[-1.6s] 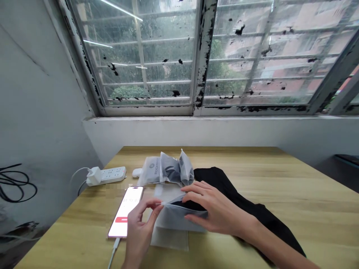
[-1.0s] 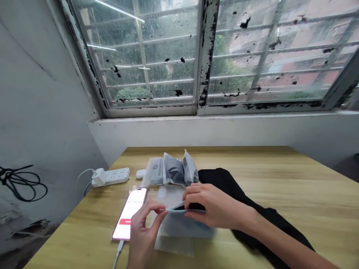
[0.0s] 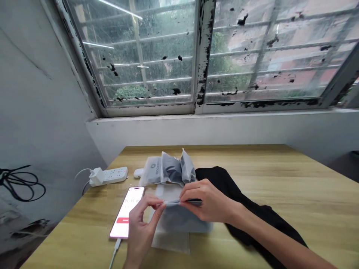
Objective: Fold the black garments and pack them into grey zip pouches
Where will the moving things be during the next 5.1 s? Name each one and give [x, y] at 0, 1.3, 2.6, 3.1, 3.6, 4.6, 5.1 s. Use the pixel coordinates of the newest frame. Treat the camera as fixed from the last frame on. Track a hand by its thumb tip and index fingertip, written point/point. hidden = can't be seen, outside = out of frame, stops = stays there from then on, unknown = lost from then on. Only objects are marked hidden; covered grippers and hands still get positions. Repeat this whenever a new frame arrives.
filled grey zip pouch: [184, 215] [184, 209] [187, 211] [188, 214] [193, 197] [178, 156] [177, 160]
left hand: [162, 203]/[162, 207] [173, 199]/[173, 203] [164, 202]/[163, 211] [164, 201]/[164, 207] [152, 205]/[159, 198] [165, 215]/[169, 207] [165, 216]/[169, 206]
right hand: [181, 201]/[181, 209] [184, 197]/[185, 204] [207, 200]/[208, 208] [218, 208]/[214, 206] [216, 199]/[217, 205] [183, 162]/[187, 169] [189, 166]/[189, 160]

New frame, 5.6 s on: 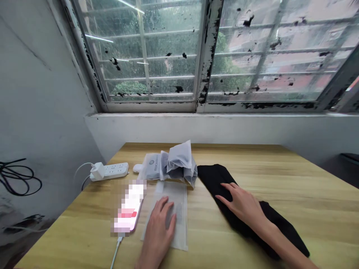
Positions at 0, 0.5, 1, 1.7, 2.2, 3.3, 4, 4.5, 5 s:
black garment: [247, 213] [256, 206] [218, 212] [212, 216] [213, 207] [216, 228] [214, 231] [213, 232] [222, 238]
left hand: [171, 214]/[175, 204] [169, 212]/[174, 203] [161, 201]/[166, 198] [172, 211]/[171, 200] [168, 198]/[166, 190] [177, 225]/[177, 231] [175, 212]/[181, 216] [171, 206]/[176, 209] [146, 195]/[154, 203]
right hand: [219, 191]/[218, 186] [255, 188]/[252, 188] [226, 192]/[223, 195] [224, 196]/[228, 204] [243, 174]/[240, 178] [229, 197]/[228, 202] [238, 213]/[238, 218] [235, 218]/[238, 223] [249, 213]/[247, 211]

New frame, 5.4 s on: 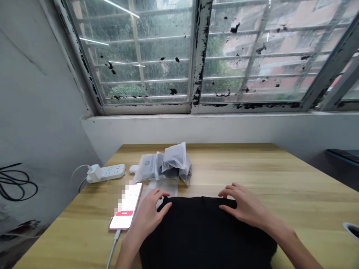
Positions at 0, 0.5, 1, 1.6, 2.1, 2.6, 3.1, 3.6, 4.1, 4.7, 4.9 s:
black garment: [203, 233] [203, 233] [199, 222] [198, 202] [192, 195] [189, 218] [194, 220] [192, 219] [193, 224] [191, 222] [194, 205]
left hand: [168, 201]/[171, 197] [166, 197]/[166, 201] [157, 189]/[152, 192] [141, 174]/[137, 177] [139, 172]/[130, 175] [151, 166]/[150, 170] [185, 207]/[187, 195] [186, 215]/[185, 192] [183, 209]/[180, 194] [158, 179]/[161, 183] [151, 167]/[154, 170]
right hand: [221, 203]/[219, 200] [229, 203]/[226, 206] [227, 179]/[232, 183] [236, 173]/[238, 183] [233, 166]/[232, 171] [215, 170]/[217, 178] [221, 187]/[221, 188] [205, 200]/[197, 187] [202, 215]/[194, 197] [223, 182]/[221, 184] [231, 169]/[232, 173]

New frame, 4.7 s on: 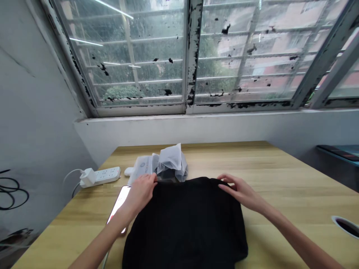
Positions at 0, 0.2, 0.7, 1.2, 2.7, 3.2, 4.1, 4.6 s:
black garment: [187, 224] [188, 206] [184, 216] [188, 225] [188, 208] [191, 201] [187, 205] [188, 205]
left hand: [153, 182]/[156, 186] [145, 170]/[149, 172] [150, 190]/[151, 193] [150, 217]/[148, 216] [160, 224]/[156, 221] [157, 213]/[161, 218] [147, 222]/[150, 223] [151, 225]/[154, 227]
right hand: [217, 182]/[216, 184] [224, 169]/[225, 173] [212, 178]/[210, 185] [221, 199]/[217, 196] [207, 215]/[203, 212] [221, 212]/[208, 207] [222, 211]/[211, 214] [226, 191]/[232, 194]

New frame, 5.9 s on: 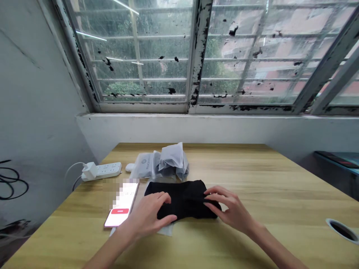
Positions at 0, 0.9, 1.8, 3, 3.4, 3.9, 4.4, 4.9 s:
black garment: [182, 200] [176, 201] [176, 200] [187, 199] [188, 194] [192, 198] stops
left hand: [173, 215]/[169, 208] [160, 200]/[164, 202] [152, 197]/[149, 198] [180, 189]/[173, 200] [198, 194]/[193, 199] [191, 219]/[191, 205] [192, 208]/[198, 213] [191, 208]/[198, 210]
right hand: [207, 201]/[203, 203] [187, 208]/[179, 191] [193, 216]/[189, 208] [196, 181]/[190, 193] [192, 184]/[194, 194] [196, 186]/[196, 189] [202, 181]/[198, 171] [205, 176]/[194, 165]

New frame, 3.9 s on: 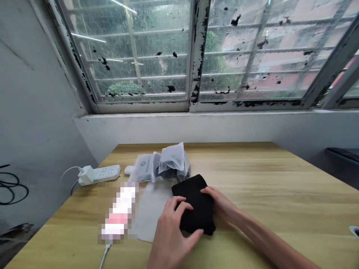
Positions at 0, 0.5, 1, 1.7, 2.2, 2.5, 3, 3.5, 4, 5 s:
black garment: [195, 203] [195, 203] [195, 204] [193, 209] [194, 210] [195, 211] [198, 213] [197, 213] [201, 213] [202, 208]
left hand: [194, 228]/[193, 212] [195, 215]/[201, 220] [194, 214]/[202, 218] [185, 196]/[185, 182] [190, 205]/[187, 188] [189, 205]/[188, 190] [189, 206]/[188, 191] [196, 233]/[194, 197] [189, 229]/[195, 204] [172, 210]/[171, 209]
right hand: [199, 190]/[199, 193] [205, 185]/[201, 174] [208, 179]/[196, 167] [192, 196]/[188, 181] [196, 206]/[188, 187] [196, 212]/[189, 189] [202, 234]/[188, 194] [205, 226]/[191, 198] [208, 225]/[195, 203] [210, 217]/[198, 197]

